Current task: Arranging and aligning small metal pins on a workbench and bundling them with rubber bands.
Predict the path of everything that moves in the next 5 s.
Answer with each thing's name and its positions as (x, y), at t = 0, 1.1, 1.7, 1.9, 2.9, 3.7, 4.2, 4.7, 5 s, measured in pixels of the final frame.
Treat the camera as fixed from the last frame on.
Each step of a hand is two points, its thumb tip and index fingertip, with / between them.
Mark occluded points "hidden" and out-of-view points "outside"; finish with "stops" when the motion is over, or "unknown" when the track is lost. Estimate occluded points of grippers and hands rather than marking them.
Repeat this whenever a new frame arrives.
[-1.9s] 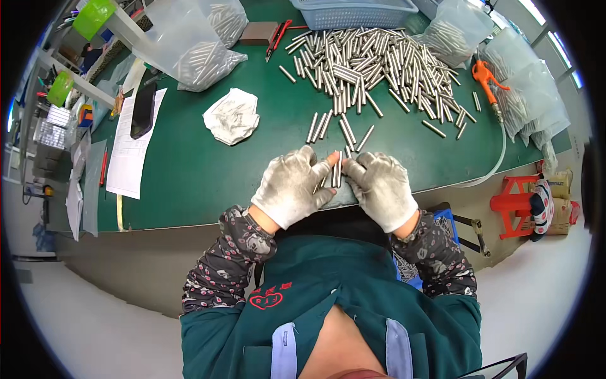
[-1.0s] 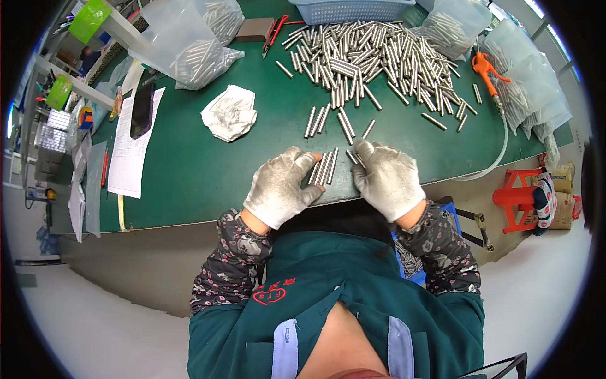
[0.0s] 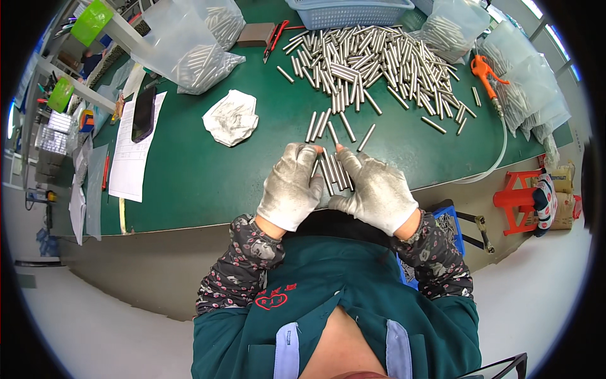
row of steel pins: (332, 172) (326, 178) (326, 178) (328, 174) (332, 177) (332, 177) (332, 177) (344, 177) (346, 179)
three steel pins: (318, 125) (318, 125) (318, 125) (318, 125) (280, 154) (281, 174) (288, 175) hidden hidden
pair of steel pins: (347, 128) (355, 123) (358, 159) (347, 169) hidden hidden hidden hidden hidden
steel pin: (366, 137) (339, 145) (295, 157) (307, 172) hidden hidden hidden hidden hidden
small bunch of steel pins: hidden hidden hidden (340, 99) (341, 99) (333, 128) (357, 144) (361, 173) hidden
left hand: (312, 176)/(317, 149) (328, 139)/(337, 133) (288, 166)/(284, 156) (309, 192)/(303, 156) (281, 162)/(282, 145) (289, 178)/(287, 163) (293, 179)/(292, 165) (336, 206)/(345, 155) (336, 204)/(342, 162)
right hand: (331, 198)/(341, 150) (352, 133)/(362, 121) (365, 169)/(362, 152) (339, 188)/(349, 150) (354, 106)/(349, 97) (339, 122)/(331, 116) (364, 153)/(373, 148) (350, 204)/(357, 149) (355, 140)/(364, 109)

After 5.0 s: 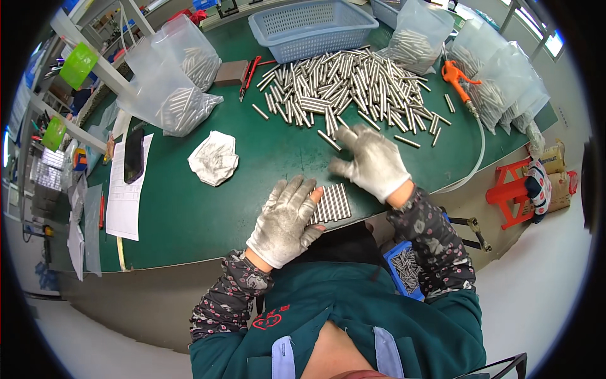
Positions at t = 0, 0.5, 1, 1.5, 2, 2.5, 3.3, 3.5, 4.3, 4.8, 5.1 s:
row of steel pins: (327, 205) (325, 204) (325, 204) (325, 204) (325, 204) (325, 204) (325, 204) (325, 204) (336, 205) (353, 204) (354, 203)
handful of steel pins: (331, 138) (352, 146) (357, 163) (357, 162) (362, 160) (383, 159) (387, 158) (378, 160) hidden hidden hidden
steel pin: (407, 141) (407, 141) (407, 141) (407, 141) (407, 141) (407, 141) (407, 141) (407, 141) (407, 141) (368, 181) hidden
left hand: (320, 230)/(321, 189) (317, 230)/(321, 189) (340, 171)/(346, 142) (336, 158)/(338, 145) (349, 169)/(353, 152) (357, 169)/(362, 164) (373, 166)/(369, 156) (349, 144)/(354, 135) (341, 194)/(354, 165) (350, 229)/(370, 183) (350, 232)/(368, 189)
right hand: (332, 167)/(338, 135) (351, 166)/(352, 156) (370, 161)/(374, 153) (370, 157)/(372, 153) (372, 161)/(373, 156) (391, 166)/(391, 158) (387, 165)/(395, 157) (377, 169)/(388, 158) (365, 196)/(360, 176) (380, 183)/(384, 182) (433, 125)/(443, 128)

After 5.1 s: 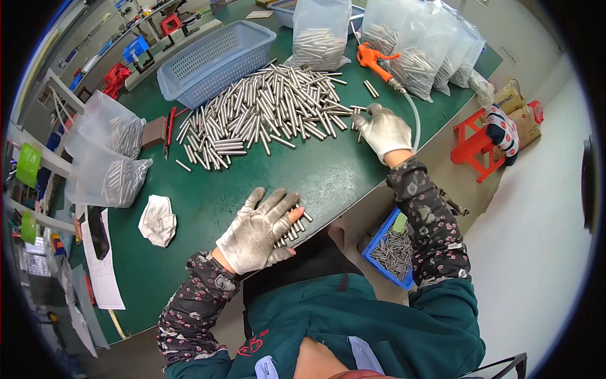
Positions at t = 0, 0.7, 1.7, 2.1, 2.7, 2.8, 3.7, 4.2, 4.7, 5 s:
row of steel pins: (289, 228) (285, 228) (296, 226) (276, 232) (272, 227) (273, 227) (268, 225) (265, 225) (266, 229) (283, 229)
few steel pins: (358, 121) (302, 198) hidden hidden hidden hidden hidden hidden hidden hidden
pair of steel pins: (371, 89) (371, 89) (371, 89) (371, 89) (368, 102) (369, 103) (354, 111) (347, 153) (331, 167) (326, 163)
left hand: (296, 256)/(301, 210) (300, 253)/(300, 200) (307, 242)/(302, 191) (312, 251)/(319, 207) stops
right hand: (357, 119)/(371, 117) (311, 208)/(311, 196) (322, 209)/(311, 206) (373, 109)/(369, 98) (372, 98)/(366, 97) (372, 99)/(365, 98) (357, 116)/(354, 109) (348, 156)/(357, 152) (335, 173)/(332, 153) (334, 169)/(333, 144)

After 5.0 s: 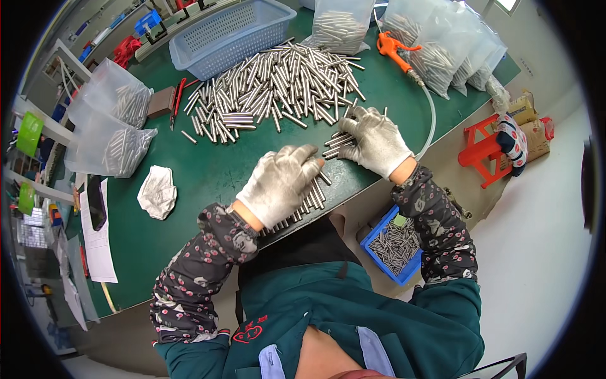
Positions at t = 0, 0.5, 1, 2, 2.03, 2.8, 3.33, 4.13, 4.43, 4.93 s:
row of steel pins: (289, 208) (289, 208) (289, 208) (289, 208) (289, 208) (289, 208) (289, 208) (302, 198) stops
pair of steel pins: (337, 145) (333, 153) (326, 166) hidden hidden hidden hidden hidden hidden hidden
left hand: (309, 188)/(319, 166) (305, 164)/(310, 157) (300, 164)/(304, 157) (291, 151)/(291, 147) (291, 149)/(291, 145) (308, 148)/(321, 138) (319, 184)/(330, 176) (321, 215)/(333, 155) (319, 215)/(339, 174) (312, 158)/(323, 123)
right hand: (343, 153)/(345, 128) (343, 157)/(353, 151) (342, 162)/(324, 152) (332, 167)/(321, 157) (333, 167)/(321, 156) (330, 176)/(327, 171) (373, 147)/(364, 140) (381, 142)/(378, 134) (392, 134)/(389, 127) (368, 112)/(357, 101)

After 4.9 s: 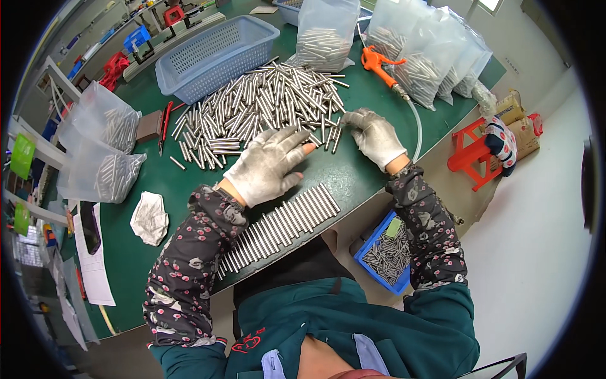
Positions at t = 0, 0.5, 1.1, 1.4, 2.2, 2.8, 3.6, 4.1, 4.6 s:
row of steel pins: (279, 228) (279, 228) (279, 228) (279, 228) (279, 228) (279, 228) (279, 228) (289, 222) (302, 215)
small bunch of steel pins: (332, 136) (341, 147) (347, 146) (349, 149) (348, 152) (350, 153) (359, 156) (334, 185) hidden
left hand: (300, 181)/(310, 146) (322, 182)/(336, 156) (325, 172)/(340, 152) (324, 175)/(339, 154) (322, 176)/(338, 155) (322, 177)/(338, 156) (328, 185)/(343, 169) (304, 196)/(310, 165) (328, 224)/(341, 168)
right hand: (355, 131)/(344, 120) (353, 148)/(346, 140) (370, 157)/(369, 152) (361, 150)/(352, 143) (358, 154)/(346, 142) (376, 168)/(370, 161) (369, 149)/(369, 144) (343, 189)/(348, 182) (354, 197)/(350, 185)

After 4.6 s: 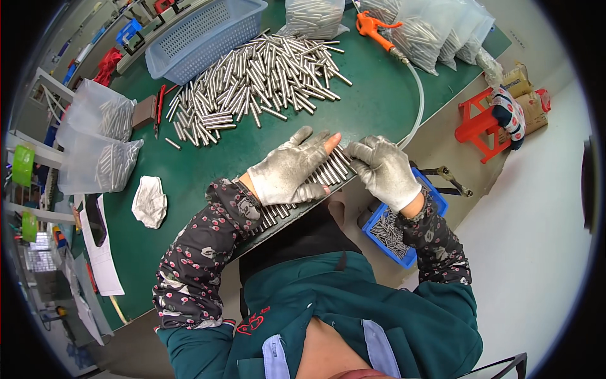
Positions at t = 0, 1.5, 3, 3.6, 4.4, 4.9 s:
row of steel pins: (301, 185) (286, 199) (270, 207) (260, 216) (274, 206) (289, 196)
left hand: (327, 193)/(338, 134) (256, 240)/(258, 175) (253, 266)/(249, 211) (230, 282)/(202, 229) (249, 277)/(224, 227) (297, 261)/(285, 206)
right hand: (354, 164)/(349, 151) (350, 182)/(359, 150) (284, 258)/(264, 217) (307, 224)/(298, 168) (321, 213)/(321, 155) (347, 198)/(348, 160)

